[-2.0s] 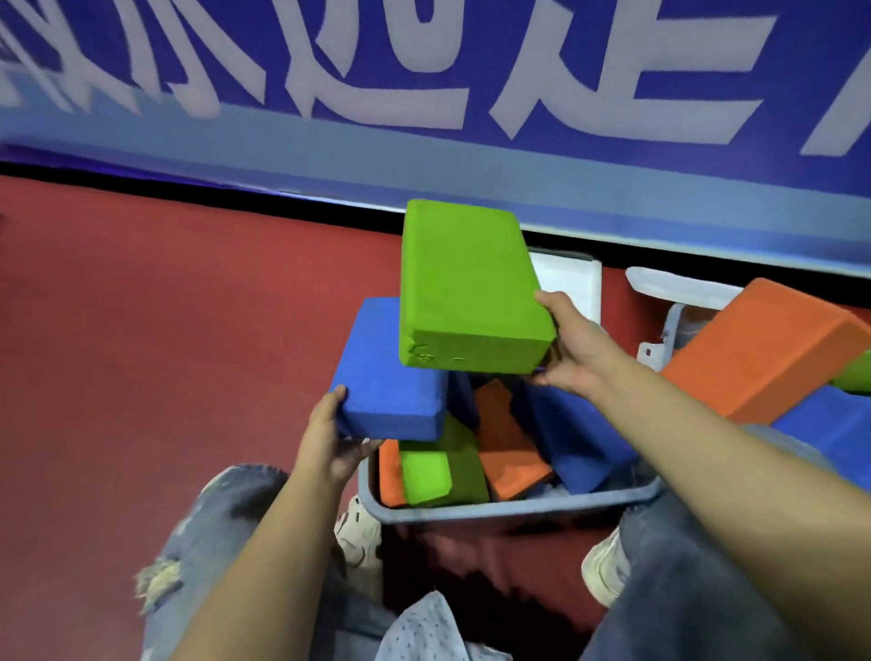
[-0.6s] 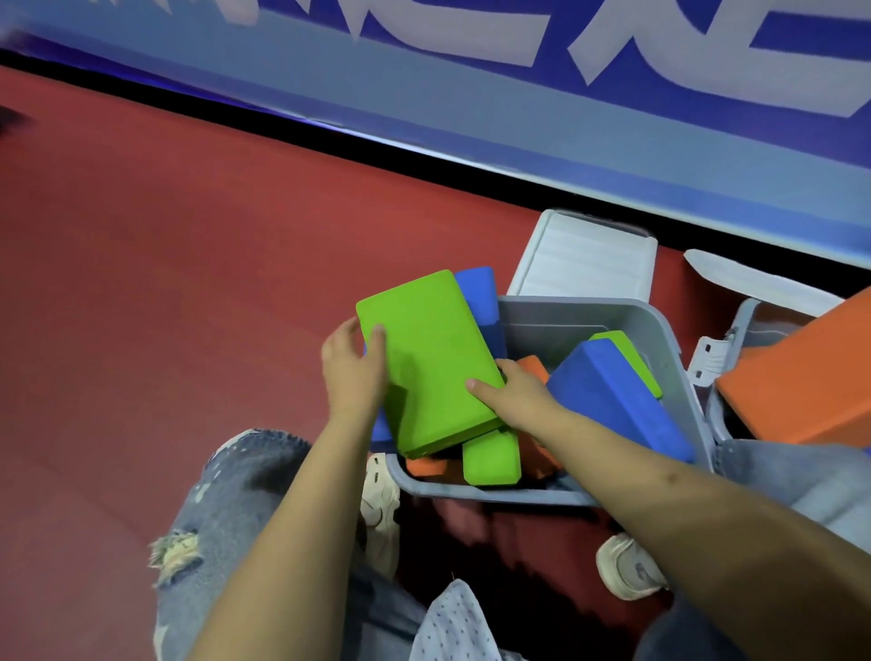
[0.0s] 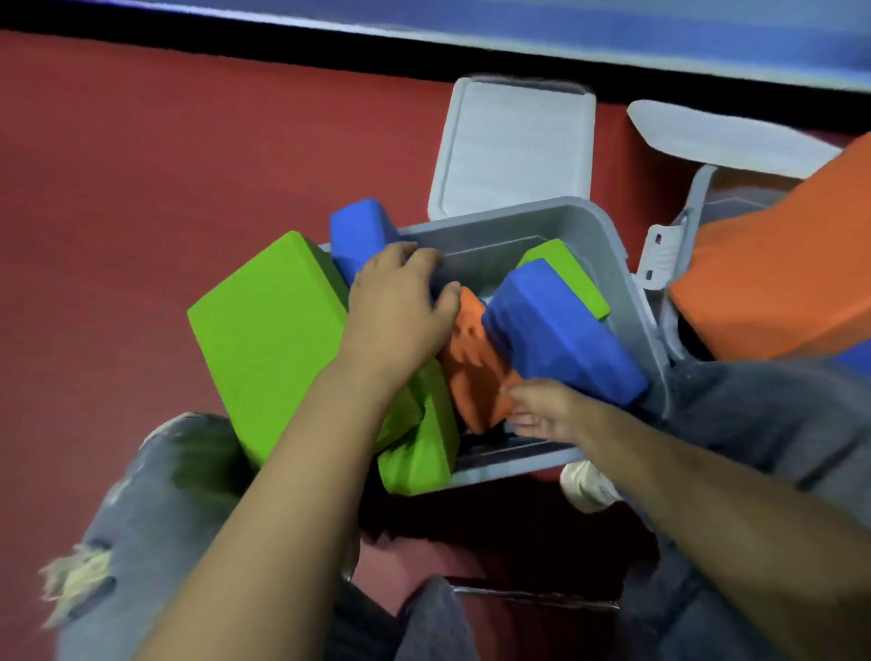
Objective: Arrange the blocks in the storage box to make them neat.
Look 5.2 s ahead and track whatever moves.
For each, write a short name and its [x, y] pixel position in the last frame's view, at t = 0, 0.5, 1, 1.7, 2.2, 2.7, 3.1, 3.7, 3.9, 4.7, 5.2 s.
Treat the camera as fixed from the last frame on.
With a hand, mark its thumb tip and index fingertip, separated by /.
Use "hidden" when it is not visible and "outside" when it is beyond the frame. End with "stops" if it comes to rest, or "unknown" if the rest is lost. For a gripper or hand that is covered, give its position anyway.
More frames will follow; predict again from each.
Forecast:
green foam block with chipped edge: [293, 348] [293, 348] [293, 348] [293, 348] [293, 348] [334, 349] [351, 351] [358, 348] [363, 346] [297, 356] [311, 346]
orange foam block: [476, 361] [491, 337] [481, 338] [485, 337] [472, 330] [489, 322] [485, 281] [444, 269] [450, 288] [433, 286] [440, 288]
blue foam block: [363, 238] [363, 238] [363, 238] [363, 238] [351, 220] [387, 279] stops
left hand: [454, 281]/[435, 261] [482, 316]/[476, 320] [474, 303]/[467, 304] [478, 298]/[466, 293] [426, 222]/[425, 219] [400, 320]/[368, 287] [382, 371]/[365, 337] [349, 332]/[244, 305] [351, 333]/[254, 292] [254, 334]/[230, 300] [264, 321]/[221, 298]

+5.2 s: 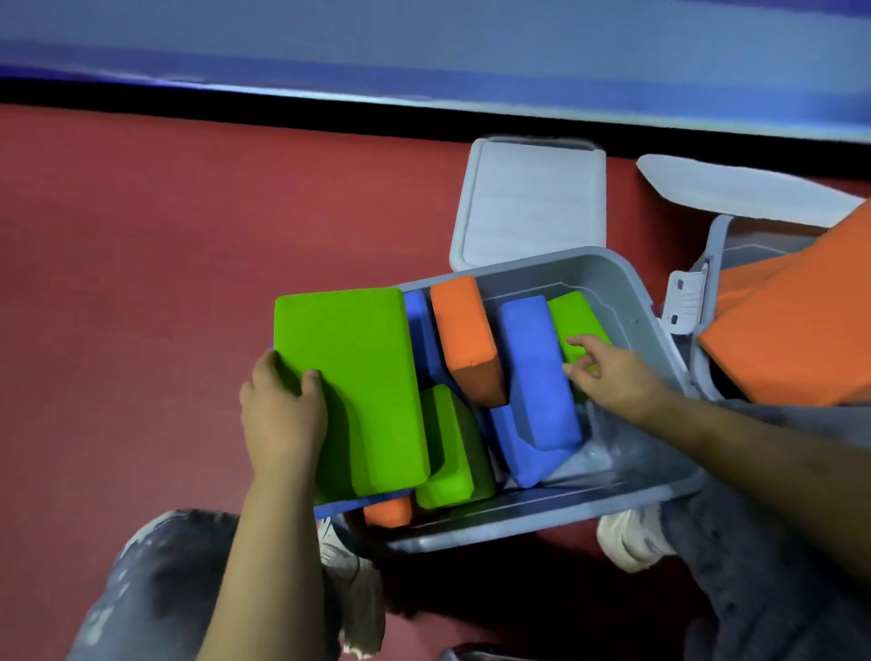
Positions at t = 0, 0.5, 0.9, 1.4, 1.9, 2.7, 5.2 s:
blue foam block: [539, 371] [539, 371] [537, 367] [521, 363] [536, 391] [562, 338] [572, 296]
blue foam block: [527, 454] [527, 454] [527, 454] [527, 454] [527, 454] [527, 454] [574, 427]
green foam block: [577, 331] [651, 369] [664, 351] [655, 324] [640, 337] [645, 332] [645, 332]
left hand: [309, 369]/[269, 347] [490, 411]/[478, 376] [580, 421]/[551, 426] [588, 425]/[507, 418] [559, 385]/[501, 361] [567, 318]/[550, 327] [577, 403]/[595, 395]
right hand: [565, 367]/[566, 343] [653, 362]/[647, 351] [671, 338]/[664, 331] [645, 347]/[637, 333] [636, 376]/[630, 354] [588, 364]/[582, 331] [645, 284]/[609, 231]

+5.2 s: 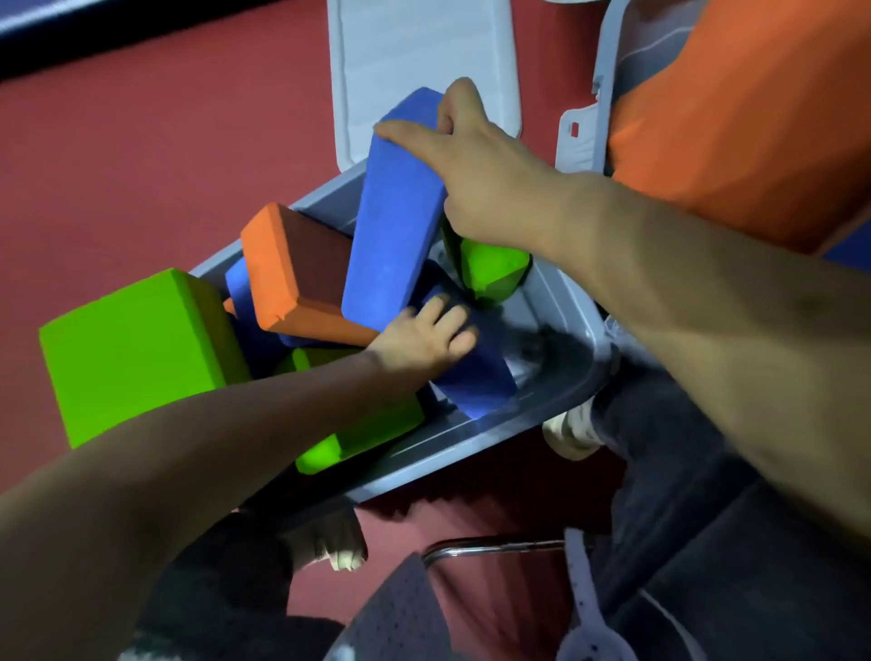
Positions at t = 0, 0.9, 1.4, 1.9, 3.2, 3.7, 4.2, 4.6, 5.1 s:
orange foam block: [299, 277] [299, 277] [299, 277] [299, 277] [338, 259] [341, 268] [342, 285] stops
blue foam block: [397, 211] [412, 240] [407, 232] [412, 271] [412, 271] [412, 271] [405, 257] [389, 249] [391, 252]
blue foam block: [467, 352] [292, 400] [266, 376] [442, 400] [450, 360] stops
green foam block: [493, 266] [493, 266] [431, 232] [407, 246] [445, 234] [444, 237] [448, 239] stops
left hand: [444, 336]/[464, 321] [309, 438]/[223, 405] [305, 405]/[198, 302] [400, 449]/[389, 352] [374, 288]/[318, 281] [379, 280]/[338, 266] [434, 268]/[380, 243] [418, 258]/[357, 239] [440, 237]/[400, 201]
right hand: [458, 176]/[384, 114] [440, 318]/[413, 271] [423, 266]/[428, 238] [350, 281]/[369, 280] [439, 301]/[443, 274] [447, 281]/[449, 248] [459, 261]/[469, 207] [464, 260]/[477, 206] [463, 247]/[478, 198]

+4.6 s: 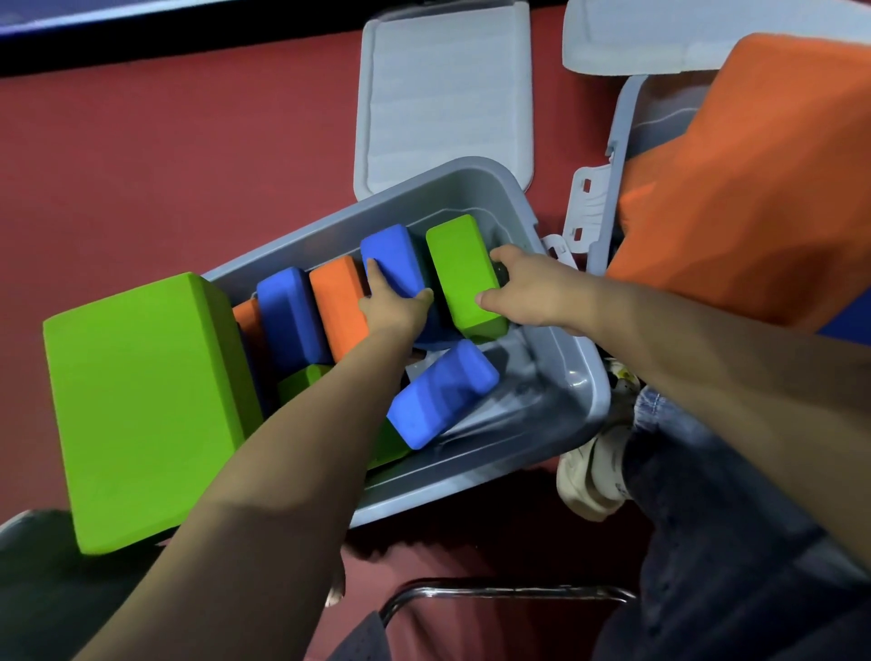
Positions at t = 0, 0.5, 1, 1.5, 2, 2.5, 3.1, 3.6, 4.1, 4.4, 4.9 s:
blue foam block: [442, 395] [442, 395] [442, 395] [442, 395] [442, 395] [447, 363] [351, 405] [359, 429] [382, 413] [379, 415] [379, 439]
green foam block: [327, 406] [327, 406] [327, 406] [327, 406] [327, 406] [327, 406] [327, 406] [327, 406] [319, 432] [328, 425] [311, 448]
left hand: [428, 288]/[370, 263] [451, 271]/[417, 232] [487, 268]/[461, 231] [489, 261]/[436, 231] [473, 292]/[442, 286] [446, 405]/[394, 321] [334, 460]/[311, 368] [343, 499]/[335, 418] [344, 505]/[351, 437] [345, 465]/[344, 423] [334, 476]/[328, 452]
right hand: [476, 296]/[492, 246] [478, 283]/[495, 238] [494, 285]/[510, 247] [499, 280]/[512, 248] [504, 270]/[510, 238] [443, 330]/[454, 273] [285, 395]/[395, 272] [343, 418]/[355, 327] [383, 416]/[377, 346] [385, 422]/[372, 359] [342, 393]/[364, 361]

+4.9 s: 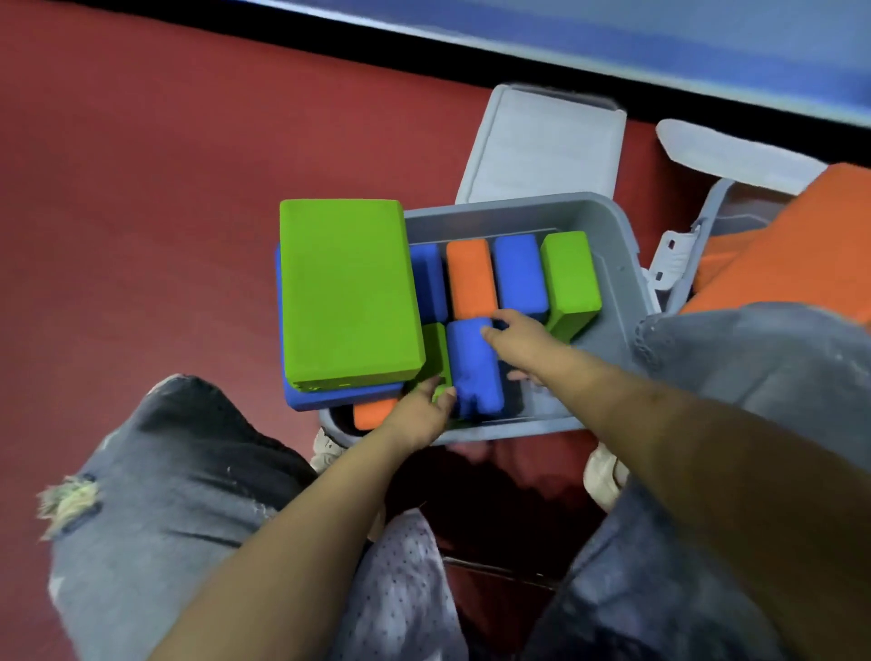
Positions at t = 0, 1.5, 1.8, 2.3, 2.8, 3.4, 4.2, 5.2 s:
green foam block with chipped edge: [350, 293] [419, 248] [487, 279] [487, 345] [617, 327] [562, 337] [533, 356] [531, 366]
blue foam block: [327, 395] [327, 395] [337, 333] [341, 319] [399, 312] [449, 351] [445, 276] [506, 250]
left hand: [453, 390]/[436, 378] [382, 336]/[376, 350] [318, 364]/[303, 398] [347, 355]/[307, 374] [370, 273]/[293, 237] [449, 268]/[385, 232] [419, 233]/[359, 195] [475, 271]/[455, 284]
right hand: [479, 326]/[490, 312] [423, 310]/[536, 277] [509, 300]/[613, 232] [512, 347]/[581, 262] [640, 303]/[692, 237] [565, 298]/[601, 254] [543, 360]/[543, 348] [505, 331]/[517, 315]

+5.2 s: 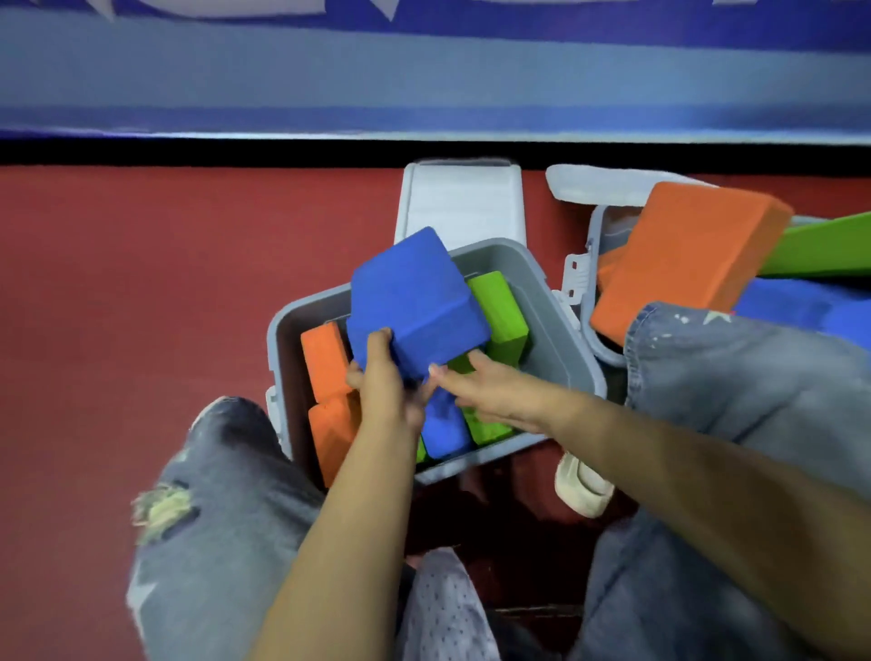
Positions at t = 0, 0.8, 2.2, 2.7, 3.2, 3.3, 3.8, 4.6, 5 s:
blue foam block: [415, 303] [556, 307] [531, 368] [514, 356] [505, 349] [505, 349] [519, 357] [504, 367] [504, 367]
orange foam block: [335, 436] [335, 436] [335, 436] [346, 419] [359, 391] [362, 391] stops
gray plastic storage box: [433, 371] [433, 371] [433, 371] [433, 371] [433, 371] [433, 371] [433, 371] [426, 365] [406, 346]
left hand: [395, 325]/[387, 339] [377, 383]/[398, 391] [412, 398]/[422, 410] [361, 418]/[337, 426] [373, 436]/[348, 432] [373, 445]/[354, 441] [406, 432]/[368, 441] [419, 477]/[412, 462] [375, 458]/[365, 449]
right hand: [429, 368]/[444, 354] [555, 293]/[603, 235] [518, 383]/[540, 334] [520, 408]/[523, 339] [518, 417]/[526, 354] [519, 419]/[526, 358] [523, 418]/[522, 366] [535, 427]/[537, 423] [492, 428]/[491, 429]

